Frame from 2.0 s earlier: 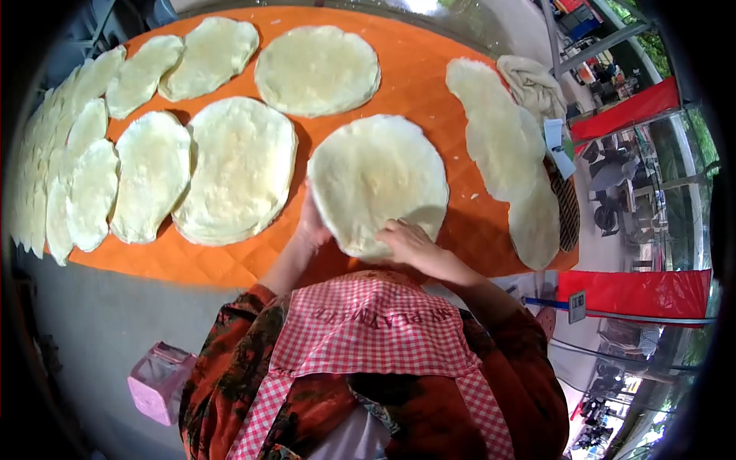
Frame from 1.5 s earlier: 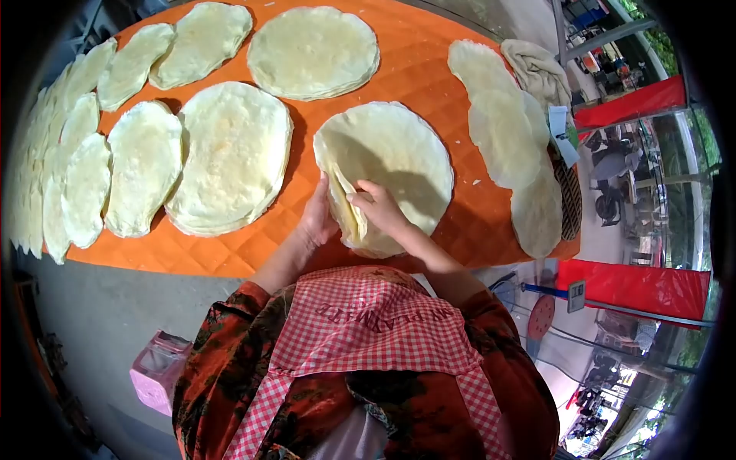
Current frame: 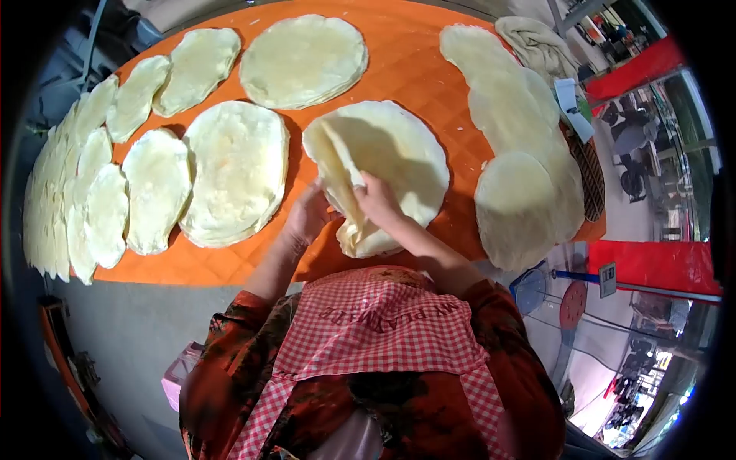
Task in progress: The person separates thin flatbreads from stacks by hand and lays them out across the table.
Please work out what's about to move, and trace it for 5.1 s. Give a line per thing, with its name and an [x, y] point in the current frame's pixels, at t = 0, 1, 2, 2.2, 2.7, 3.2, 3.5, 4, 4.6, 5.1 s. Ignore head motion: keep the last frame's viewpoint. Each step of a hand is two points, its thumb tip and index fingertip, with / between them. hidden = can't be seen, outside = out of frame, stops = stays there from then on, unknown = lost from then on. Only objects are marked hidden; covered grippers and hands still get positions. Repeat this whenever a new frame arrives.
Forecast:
stack of thin flatbreads: [389, 167] [337, 183] [361, 168] [361, 160] [365, 160] [365, 164] [366, 164] [317, 175] [298, 170] [311, 166]
thin round flatbread: [343, 178] [400, 153] [511, 108] stops
thin round flatbread: hidden hidden hidden hidden [335, 173] [345, 175] [346, 176] [387, 153] [441, 127] [411, 18]
left hand: [321, 182]/[338, 175] [296, 185]/[299, 181] [296, 221]/[297, 202] [303, 199]/[313, 186] [330, 190]/[329, 181] [317, 183]/[330, 190] [333, 184]/[339, 182] [281, 177]/[283, 172] [235, 199]/[233, 191] [262, 203]/[259, 193]
right hand: [357, 186]/[358, 181] [419, 130]/[418, 127] [447, 86]/[445, 87] [347, 178]/[346, 160] [328, 176]/[331, 177] [341, 168]/[342, 175] [340, 169]/[346, 175] [412, 137]/[406, 136] [469, 57]/[458, 54] [448, 46]/[446, 47]

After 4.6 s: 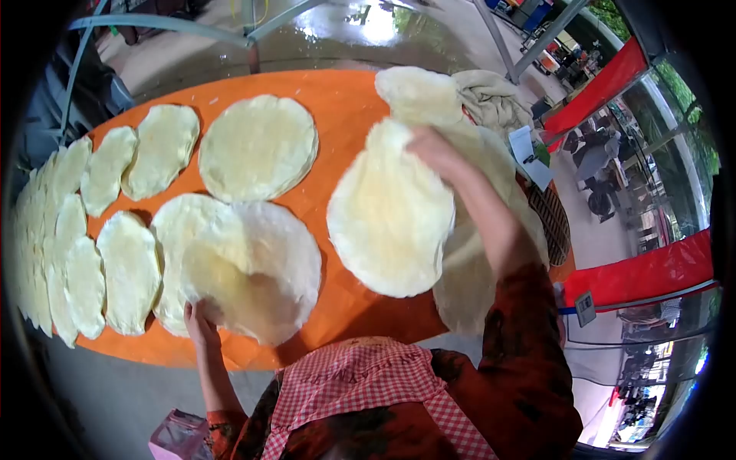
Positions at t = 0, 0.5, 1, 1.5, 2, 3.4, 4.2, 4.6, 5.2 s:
stack of thin flatbreads: [255, 271] [267, 268] [326, 187] [388, 148] [391, 143] [401, 144] [401, 144] [401, 144] hidden
stack of thin flatbreads: [258, 148] [258, 148] [258, 148] [258, 148] [258, 148] [259, 150] [218, 248] [227, 253] [230, 262]
thin round flatbread: [391, 213] [363, 90] [349, 92] stops
thin round flatbread: hidden hidden hidden hidden hidden hidden hidden [209, 288] [361, 168]
left hand: [200, 300]/[199, 291] [225, 308]/[221, 297] [280, 211]/[280, 198] [291, 273]/[289, 267] [290, 272]/[286, 265] [290, 274]/[286, 265] [160, 282]/[187, 268] [177, 294]/[198, 283] [176, 300]/[194, 290]
right hand: [408, 150]/[398, 146] [396, 122]/[394, 123] [348, 151]/[341, 147] [415, 157]/[415, 153] [351, 166]/[356, 156] [309, 150]/[314, 155] [185, 297]/[189, 284] [201, 292]/[206, 293] [430, 170]/[426, 168]

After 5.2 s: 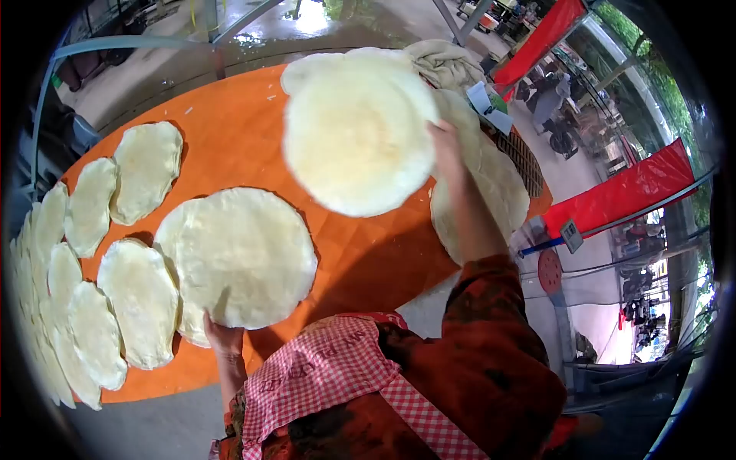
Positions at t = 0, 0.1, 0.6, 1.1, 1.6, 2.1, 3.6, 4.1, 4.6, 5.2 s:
stack of thin flatbreads: [247, 259] [247, 258] [240, 251] [243, 252] [222, 274] [236, 291] [339, 203] stops
stack of thin flatbreads: [173, 247] [173, 247] [173, 247] [173, 247] [173, 247] [173, 247] [216, 281] [96, 271] [158, 322] [158, 322]
thin round flatbread: [360, 138] [397, 140] [409, 156] [409, 156] [409, 156] [409, 156] [409, 156] hidden hidden hidden
thin round flatbread: hidden hidden hidden [228, 284] [289, 204] [410, 242] [419, 255] stops
left hand: [207, 308]/[221, 293] [204, 313]/[218, 294] [212, 300]/[226, 287] [222, 302]/[224, 290] [194, 319]/[194, 309] [197, 334]/[194, 319] [232, 374]/[230, 365] [132, 361]/[146, 341] [151, 351]/[175, 334] [152, 351]/[170, 334]
right hand: [424, 126]/[419, 126] [450, 151]/[454, 150] [247, 303]/[242, 275] [246, 296]/[244, 287] [337, 194]/[333, 191] [454, 260]/[456, 257] [255, 277]/[264, 272] [124, 315]/[119, 303] [191, 356]/[193, 342] [186, 359]/[182, 339]

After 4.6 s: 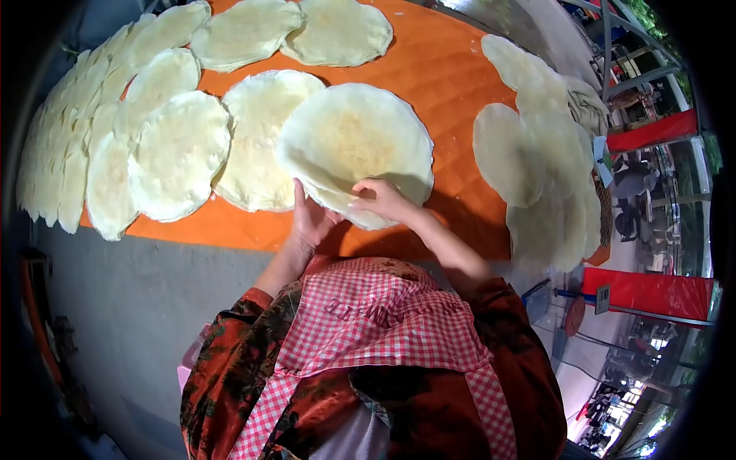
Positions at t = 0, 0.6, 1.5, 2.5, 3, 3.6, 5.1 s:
stack of thin flatbreads: [357, 149] [360, 149] [372, 147] [371, 132] [375, 180] [354, 153] [474, 92]
thin round flatbread: hidden hidden hidden [328, 163] [364, 123] [478, 51] hidden
left hand: [294, 179]/[334, 176] [306, 177]/[338, 172] [341, 196]/[336, 183] [344, 172]/[339, 163] [332, 183]/[333, 190] [332, 198]/[326, 193] [337, 199]/[338, 201]
right hand: [352, 204]/[357, 193] [355, 203]/[356, 182] [353, 191]/[356, 188] [360, 181]/[360, 162] [385, 112]/[384, 115] [495, 70]/[498, 67] [531, 117]/[527, 111]

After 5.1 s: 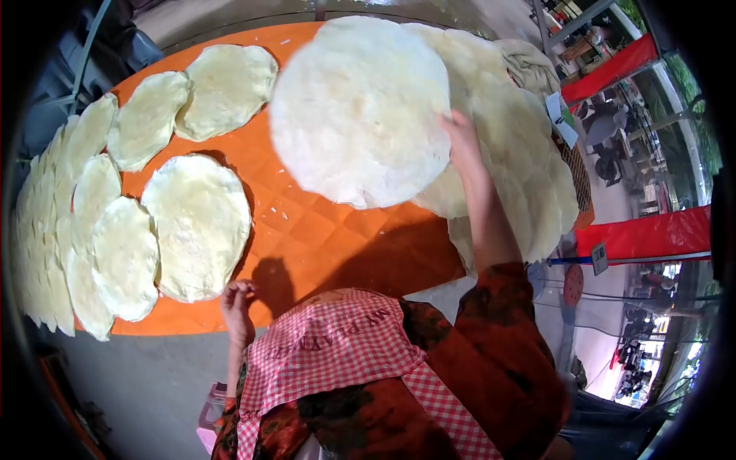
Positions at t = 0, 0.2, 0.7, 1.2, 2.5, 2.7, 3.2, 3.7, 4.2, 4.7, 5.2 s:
stack of thin flatbreads: [361, 113] [371, 155] [318, 180] stops
stack of thin flatbreads: [195, 228] [195, 228] [193, 227] [162, 203] [211, 246] [210, 245] [207, 248] [223, 235] [224, 243] [222, 242] [208, 253]
thin round flatbread: hidden hidden hidden hidden [169, 306] [170, 302] [165, 305] [174, 300] [404, 189] [430, 229] [334, 288]
left hand: [243, 286]/[244, 286] [254, 303]/[254, 302] [221, 327]/[221, 326] [157, 310]/[167, 300] [200, 305]/[205, 292] [194, 305]/[201, 290] [193, 302]/[200, 290] [205, 297]/[205, 289] [186, 301]/[195, 289] [184, 308]/[193, 294] [181, 301]/[192, 291]
right hand: [438, 120]/[432, 113] [418, 169]/[418, 166] [228, 223]/[237, 225] [130, 195]/[129, 187] [213, 305]/[211, 292] [213, 293]/[214, 288] [206, 299]/[202, 294] [206, 277]/[209, 278] [446, 240]/[449, 237] [465, 276]/[467, 274] [224, 308]/[224, 289]

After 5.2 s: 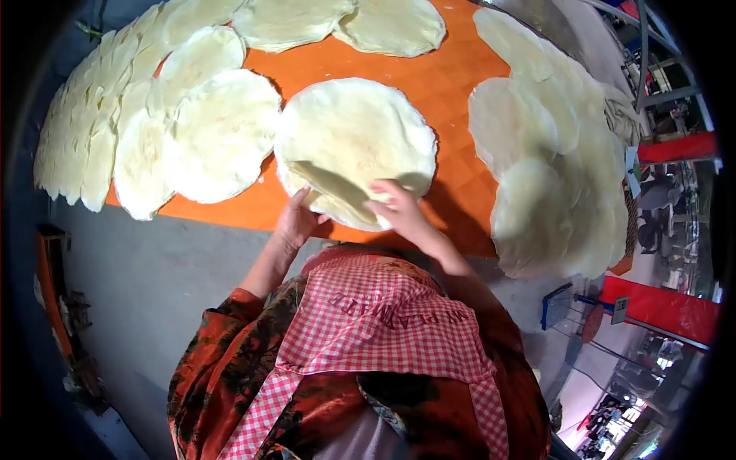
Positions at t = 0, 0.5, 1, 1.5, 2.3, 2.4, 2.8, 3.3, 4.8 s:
stack of thin flatbreads: [355, 149] [342, 149] [341, 146] [344, 153] [346, 164] [348, 159] [349, 159] [336, 153] [331, 142]
thin round flatbread: hidden [318, 186] [305, 186] [343, 147] [457, 76] [505, 105] [490, 205] [475, 207] [456, 190]
left hand: [307, 186]/[317, 183] [305, 191]/[316, 190] [303, 194]/[312, 186] [303, 193]/[305, 187] [286, 186]/[297, 186] [286, 186]/[298, 185] [287, 184]/[297, 183] [271, 172]/[299, 170] [307, 154]/[312, 154]
right hand: [374, 205]/[376, 187] [336, 190]/[338, 180] [323, 195]/[327, 188] [382, 128]/[380, 132] [525, 88]/[518, 82] [569, 149]/[564, 140] [497, 250]/[505, 244] [433, 248]/[449, 237] [361, 147]/[361, 151]

